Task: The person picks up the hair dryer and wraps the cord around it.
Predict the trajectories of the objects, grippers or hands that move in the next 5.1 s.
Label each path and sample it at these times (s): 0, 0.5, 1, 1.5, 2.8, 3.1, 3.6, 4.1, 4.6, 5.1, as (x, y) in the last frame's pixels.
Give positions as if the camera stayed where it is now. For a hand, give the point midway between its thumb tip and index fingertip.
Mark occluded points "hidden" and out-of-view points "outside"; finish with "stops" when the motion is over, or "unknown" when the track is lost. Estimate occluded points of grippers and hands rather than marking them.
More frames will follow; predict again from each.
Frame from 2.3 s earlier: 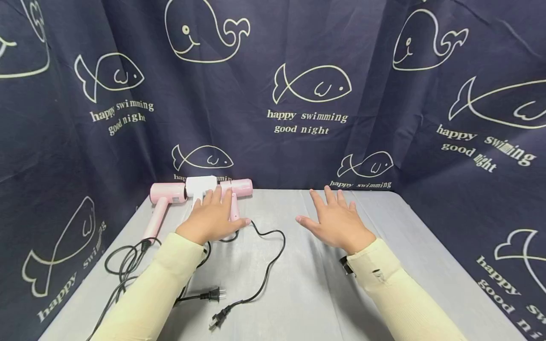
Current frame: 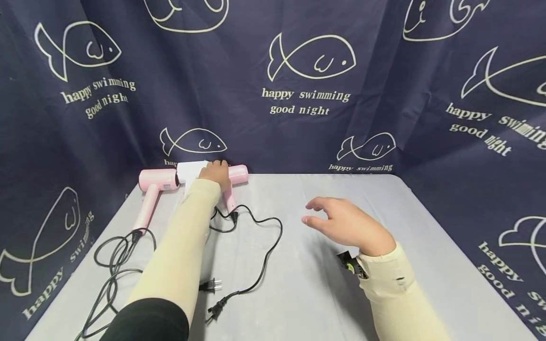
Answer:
pink hair dryer with black cord: (233, 177) (235, 181) (217, 138) (193, 144) (184, 155) (203, 168) (213, 174) (219, 184) (209, 185) (180, 172)
left hand: (231, 172) (233, 178) (216, 133) (186, 136) (184, 138) (209, 153) (221, 163) (222, 167) (216, 167) (192, 156)
right hand: (311, 213) (309, 215) (311, 211) (299, 195) (300, 229) (311, 204) (337, 182) (360, 168) (342, 168) (312, 192)

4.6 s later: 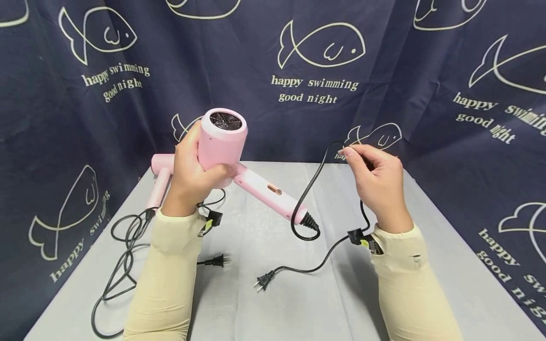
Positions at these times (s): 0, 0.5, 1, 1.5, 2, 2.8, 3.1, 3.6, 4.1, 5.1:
pink hair dryer with black cord: (229, 155) (206, 143) (195, 134) (189, 129) (189, 129) (214, 138) (220, 142) (228, 150) (225, 153) (212, 140)
left hand: (231, 146) (210, 134) (197, 126) (192, 123) (193, 124) (217, 133) (225, 136) (232, 142) (230, 144) (215, 131)
right hand: (349, 151) (319, 175) (299, 197) (300, 219) (311, 220) (325, 198) (335, 190) (341, 173) (333, 171) (285, 209)

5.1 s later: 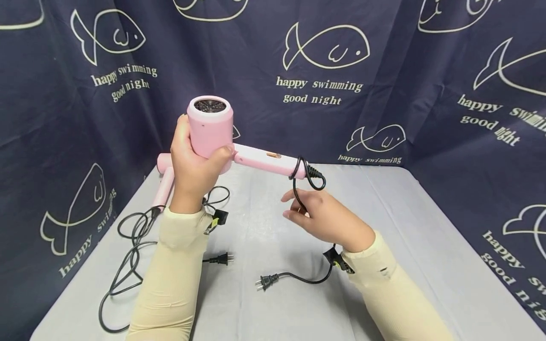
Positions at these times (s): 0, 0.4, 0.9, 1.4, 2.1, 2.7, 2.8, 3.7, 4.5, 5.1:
pink hair dryer with black cord: (219, 139) (222, 136) (224, 136) (233, 142) (241, 147) (245, 151) (244, 151) (239, 147) (218, 137) (221, 139)
left hand: (223, 130) (226, 130) (229, 132) (234, 134) (246, 141) (249, 145) (249, 145) (243, 141) (222, 131) (224, 132)
right hand: (289, 208) (295, 220) (295, 218) (311, 217) (331, 183) (333, 166) (333, 165) (309, 178) (281, 228) (293, 221)

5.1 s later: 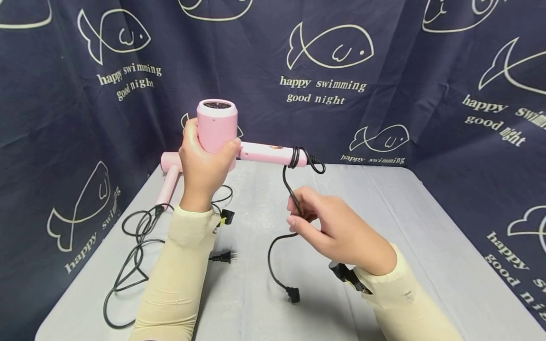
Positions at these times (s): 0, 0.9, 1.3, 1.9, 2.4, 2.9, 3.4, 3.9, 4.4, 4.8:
pink hair dryer with black cord: (225, 137) (245, 150) (245, 151) (238, 151) (230, 136) (229, 134) (235, 134) (242, 142) (246, 146) (249, 150)
left hand: (228, 131) (250, 143) (250, 146) (242, 139) (236, 129) (234, 126) (239, 127) (247, 133) (253, 138) (256, 143)
right hand: (297, 219) (326, 180) (330, 172) (313, 183) (296, 197) (293, 204) (299, 208) (308, 211) (316, 201) (322, 193)

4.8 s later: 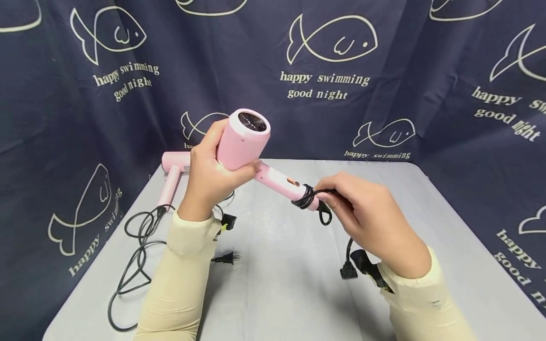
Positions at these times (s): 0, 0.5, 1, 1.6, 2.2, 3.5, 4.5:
pink hair dryer with black cord: (246, 152) (250, 159) (244, 159) (235, 151) (225, 143) (232, 142) (252, 153)
left hand: (254, 144) (258, 151) (253, 151) (242, 140) (232, 129) (239, 130) (259, 143)
right hand: (323, 197) (332, 189) (327, 186) (307, 195) (293, 195) (298, 214) (341, 183)

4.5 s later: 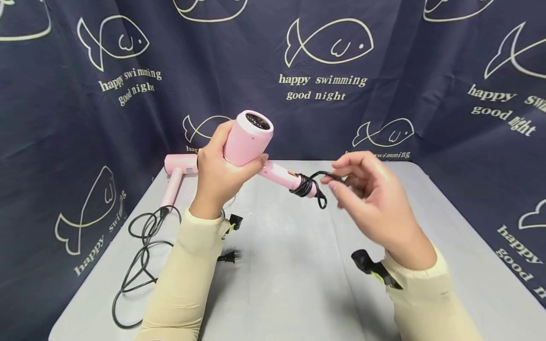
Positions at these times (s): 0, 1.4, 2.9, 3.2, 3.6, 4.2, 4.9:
pink hair dryer with black cord: (251, 151) (232, 141) (256, 146) (260, 149) (266, 155) (312, 134) (383, 157)
left hand: (258, 141) (240, 130) (261, 137) (266, 141) (272, 150) (265, 142) (271, 147)
right hand: (337, 177) (307, 186) (313, 179) (315, 175) (308, 186) (340, 160) (399, 172)

